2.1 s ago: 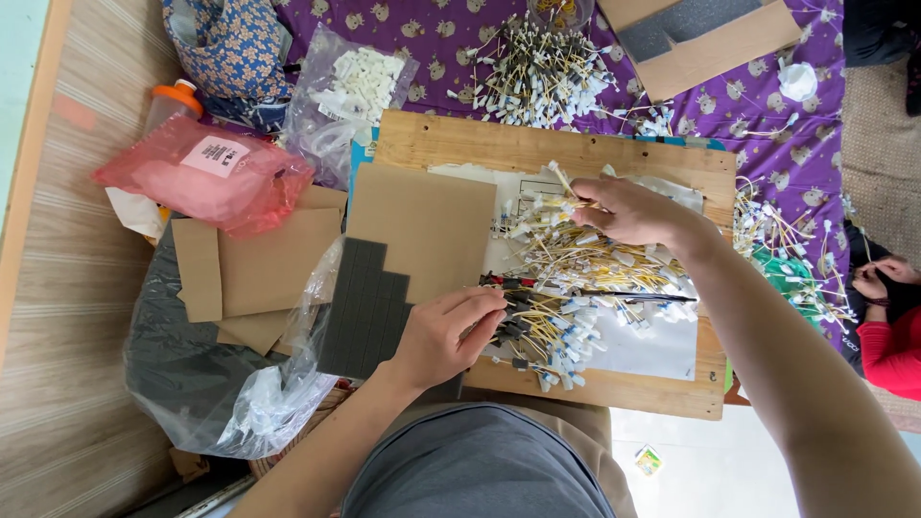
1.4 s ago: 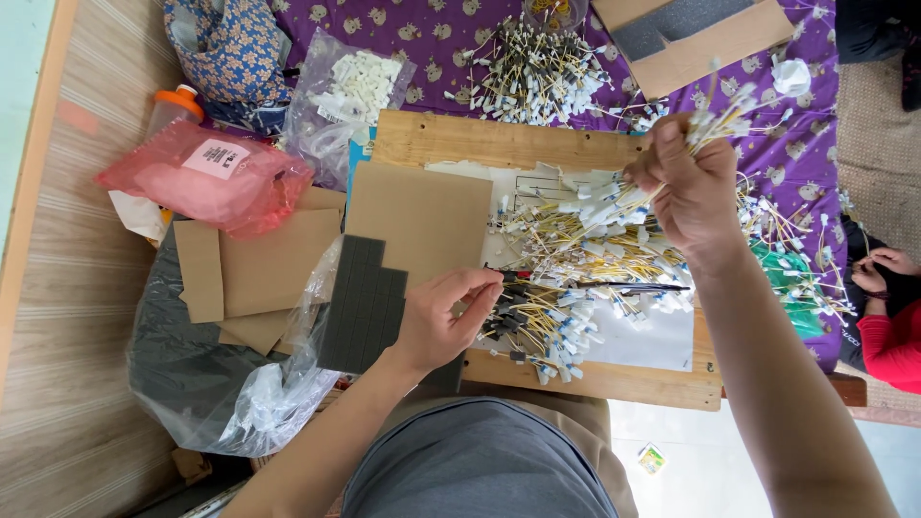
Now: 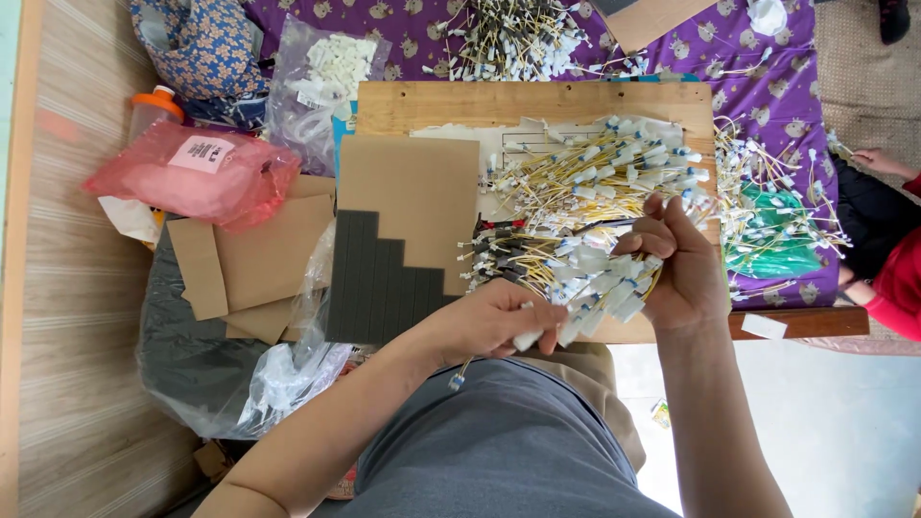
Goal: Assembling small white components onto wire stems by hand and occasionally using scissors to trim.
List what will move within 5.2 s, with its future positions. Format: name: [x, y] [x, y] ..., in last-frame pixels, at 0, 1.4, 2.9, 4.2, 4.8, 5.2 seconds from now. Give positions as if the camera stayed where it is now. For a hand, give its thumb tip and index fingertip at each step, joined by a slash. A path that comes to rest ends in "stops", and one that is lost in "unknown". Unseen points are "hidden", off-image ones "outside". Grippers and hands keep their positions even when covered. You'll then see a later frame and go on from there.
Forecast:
bundle of yellow wires with white connectors: [616, 285] [563, 284] [517, 313] [521, 356] [535, 294] [540, 291]
loose yellow wire with white connectors: [482, 345] [463, 348] hidden hidden hidden hidden
left hand: [569, 308]/[554, 350] [504, 345]/[480, 367] [487, 249]/[492, 222] [541, 320]/[522, 310] [491, 255]/[488, 229] [485, 258]/[482, 246]
right hand: [673, 199]/[656, 198] [627, 211]/[609, 209] [489, 282]/[473, 295] [483, 359]/[473, 299] [507, 284]/[491, 300] [507, 283]/[490, 286]

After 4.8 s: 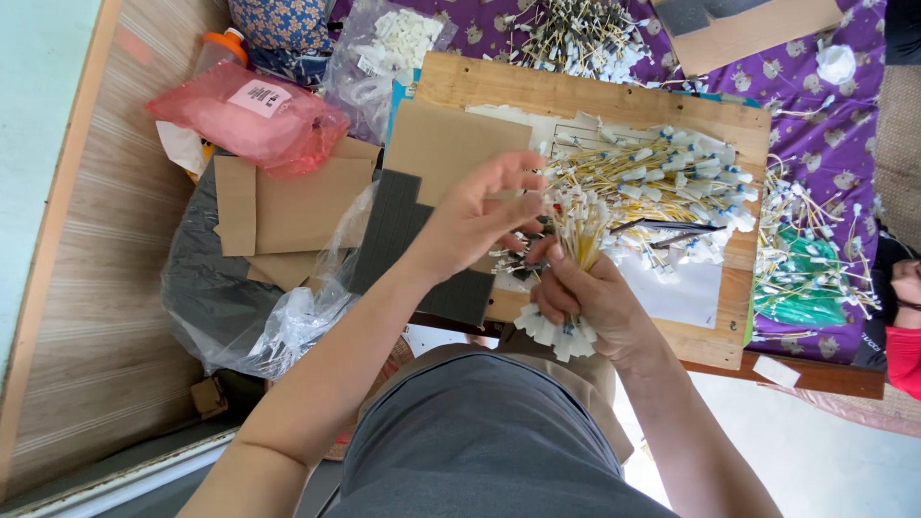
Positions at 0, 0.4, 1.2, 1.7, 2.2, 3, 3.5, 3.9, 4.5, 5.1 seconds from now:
bundle of yellow wires with white connectors: [574, 266] [579, 264] [594, 201] [598, 198] [598, 196] [599, 194] [598, 195] [598, 190] [618, 194] [623, 211]
small dark grey foam strip: hidden hidden hidden hidden [406, 187] [547, 218] [546, 215] [548, 211] stops
single yellow wire with white connectors: hidden [542, 230] [545, 203] [544, 204] [544, 202] [541, 205] [542, 203] [543, 203] [559, 217] [537, 209]
left hand: [546, 211]/[543, 191] [532, 221]/[530, 211] [441, 188]/[448, 178] [413, 207]/[416, 188] [416, 207]/[405, 182] [540, 228]/[536, 224] [543, 221]/[535, 224] [537, 211]/[528, 226] [541, 200]/[557, 193] [511, 175]/[547, 174]
right hand: [549, 252]/[528, 266] [548, 251]/[530, 252] [557, 216]/[559, 207] [558, 212]/[560, 205] [561, 211]/[560, 204] [561, 213]/[558, 203] [559, 213]/[557, 204] [563, 211]/[561, 201] [568, 209]/[573, 211] [565, 217]/[568, 220]

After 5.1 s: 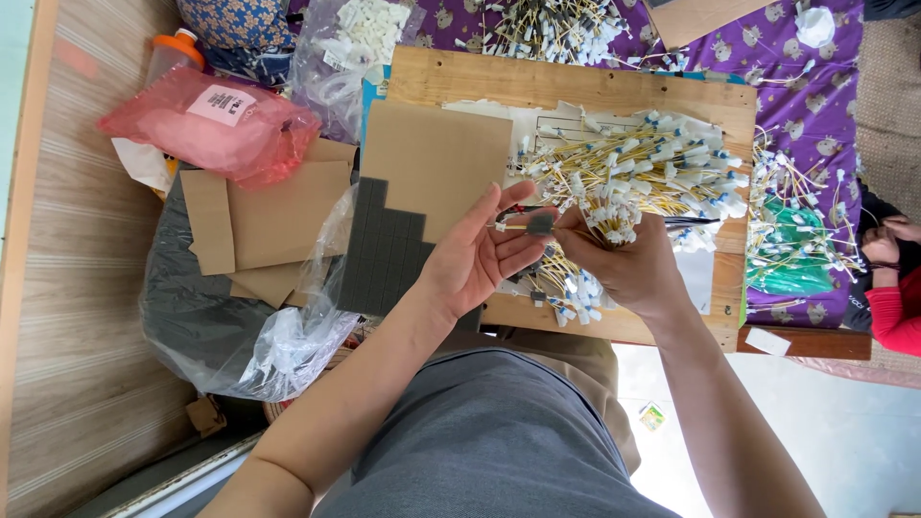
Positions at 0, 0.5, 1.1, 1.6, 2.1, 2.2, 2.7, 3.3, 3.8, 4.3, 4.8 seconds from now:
bundle of yellow wires with white connectors: [614, 226] [607, 233] [634, 239] [600, 202] [590, 204] [590, 201] [576, 188] [571, 191] [576, 192] [579, 196] [601, 196]
small dark grey foam strip: [541, 223] [545, 234] [524, 243] hidden hidden hidden hidden hidden hidden hidden hidden
small dark grey foam strip: hidden hidden hidden hidden [374, 192] [393, 177] [499, 148] [533, 227] [533, 223] [536, 226] [542, 195]
single yellow wire with white connectors: [524, 226] [529, 235] [536, 246] hidden hidden hidden hidden hidden hidden hidden hidden
left hand: [494, 191]/[531, 185] [551, 251]/[546, 187] [531, 244]/[532, 231] [383, 209]/[389, 183] [389, 212]/[370, 194] [407, 205]/[382, 179] [512, 195]/[489, 160] [521, 234]/[503, 220] [533, 231]/[524, 233] [537, 214]/[521, 227] [509, 201]/[542, 206]
right hand: [554, 234]/[557, 237] [558, 239]/[562, 244] [612, 213]/[592, 211] [558, 195]/[557, 201] [553, 193]/[554, 211] [549, 198]/[554, 214] [531, 210]/[531, 194] [534, 213]/[541, 206] [547, 218]/[542, 208] [544, 225]/[546, 209] [553, 219]/[561, 211]

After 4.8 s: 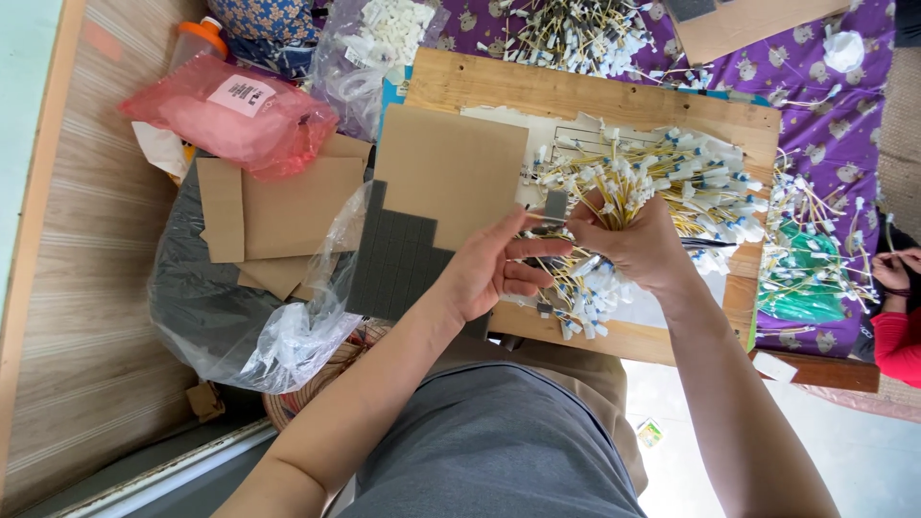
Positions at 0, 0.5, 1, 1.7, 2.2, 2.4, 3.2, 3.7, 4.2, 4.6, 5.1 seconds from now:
bundle of yellow wires with white connectors: [616, 211] [625, 231] [624, 240] [610, 252] [687, 258] [634, 231] [578, 214] [591, 213] stops
small dark grey foam strip: [555, 207] [554, 240] [560, 243] [549, 248] hidden hidden hidden hidden hidden hidden hidden
small dark grey foam strip: hidden hidden hidden hidden hidden hidden [379, 194] [422, 192] [544, 239] stops
single yellow wire with white connectors: [544, 219] [536, 243] [542, 239] [551, 248] [562, 250] hidden hidden hidden hidden hidden hidden
left hand: [522, 211]/[555, 218] [559, 254]/[548, 228] [548, 247]/[549, 194] [556, 260]/[567, 224] [549, 257]/[555, 247] [534, 243]/[537, 237] [386, 214]/[380, 196] [420, 210]/[407, 201] [547, 248]/[537, 246] [550, 244]/[541, 244] [553, 230]/[538, 242]
right hand: [565, 232]/[573, 224] [568, 249]/[574, 234] [576, 259]/[582, 251] [563, 258]/[580, 268] [663, 215]/[641, 205] [588, 219]/[584, 214] [550, 234]/[552, 223] [560, 239]/[559, 227] stops

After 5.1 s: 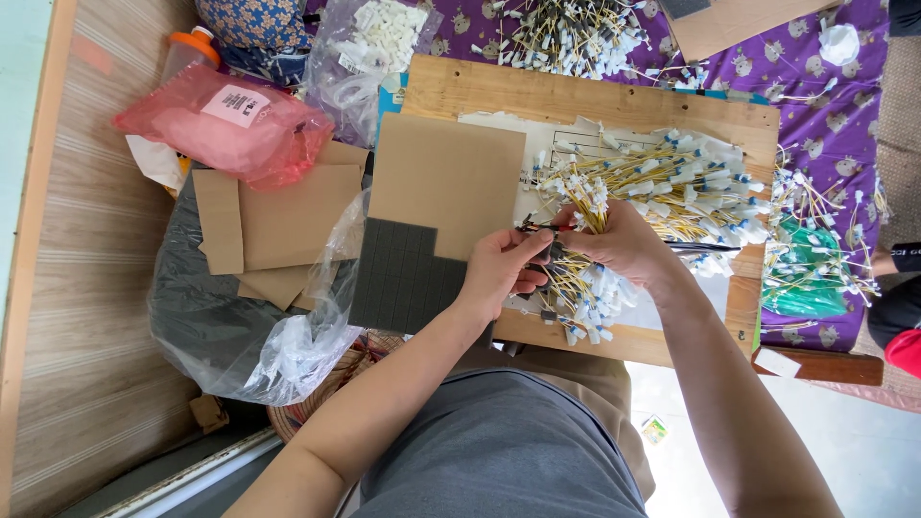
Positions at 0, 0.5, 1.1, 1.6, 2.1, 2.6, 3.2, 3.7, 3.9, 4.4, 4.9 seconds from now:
bundle of yellow wires with white connectors: [593, 213] [601, 200] [604, 216] [623, 243] [606, 254] [643, 335] [619, 316] [605, 269] [589, 251] [601, 207] [597, 194]
single yellow wire with white connectors: [544, 229] [542, 230] [555, 256] [531, 247] [528, 255] [561, 262] hidden hidden hidden hidden hidden
single yellow wire with white connectors: hidden hidden hidden hidden hidden hidden hidden [570, 224] [562, 217] [528, 208] [544, 210]
left hand: [553, 234]/[539, 247] [538, 237]/[558, 261] [540, 241]/[555, 230] [549, 256]/[549, 231] [545, 272]/[538, 199] [546, 255]/[551, 241] [570, 264]/[588, 258] [561, 226]/[569, 214] [552, 220]/[558, 211] [514, 213]/[512, 211] [527, 221]/[525, 210]
right hand: [562, 243]/[553, 229] [559, 233]/[567, 225] [561, 247]/[571, 245] [562, 258]/[568, 250] [560, 259]/[566, 263] [610, 300]/[601, 313] [579, 297]/[559, 306] [560, 243]/[555, 273] [551, 241]/[552, 269] [550, 206]/[555, 211] [553, 214]/[557, 202]

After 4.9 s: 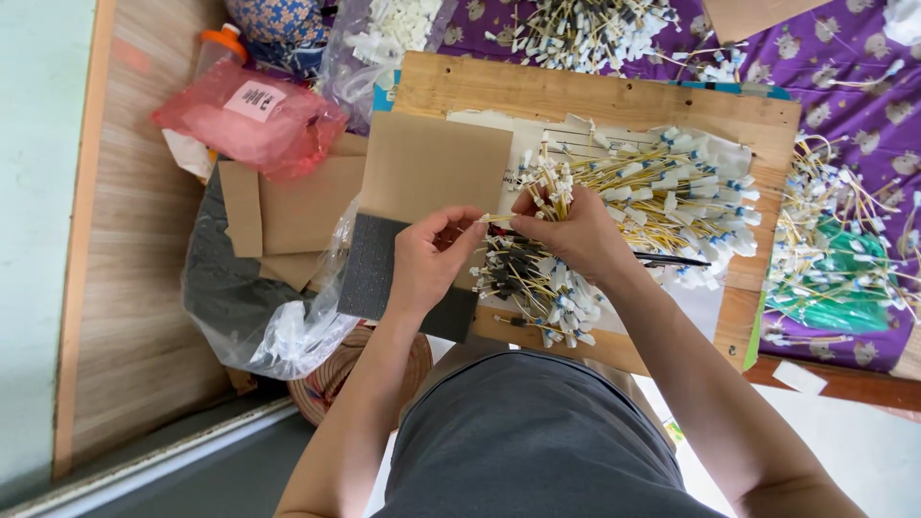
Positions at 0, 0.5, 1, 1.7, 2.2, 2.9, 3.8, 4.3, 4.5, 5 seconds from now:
bundle of yellow wires with white connectors: [554, 204] [547, 211] [544, 225] [547, 222] [547, 222] [559, 216] [572, 243] [570, 261] [577, 275] [570, 250]
small dark grey foam strip: hidden hidden hidden [432, 239] [510, 252] [514, 245] [508, 240] [509, 256] [490, 254] hidden
single yellow wire with white connectors: [499, 219] [503, 232] [500, 239] [504, 237] [502, 237] [504, 241] [489, 244] [493, 256] [481, 249] hidden
left hand: [481, 229]/[480, 218] [481, 238]/[480, 230] [412, 258]/[428, 229] [439, 255]/[419, 244] [508, 257]/[499, 264] [498, 253]/[507, 274] [467, 215]/[500, 210] [513, 271]/[505, 226] [497, 254]/[490, 235] [509, 258]/[509, 243]
right hand: [507, 223]/[515, 210] [514, 241]/[525, 232] [518, 246]/[529, 238] [521, 244]/[524, 236] [521, 245]/[523, 236] [526, 241]/[532, 237] [525, 258]/[530, 251] [523, 260]/[529, 263] [538, 244]/[532, 257] [526, 238]/[536, 278]

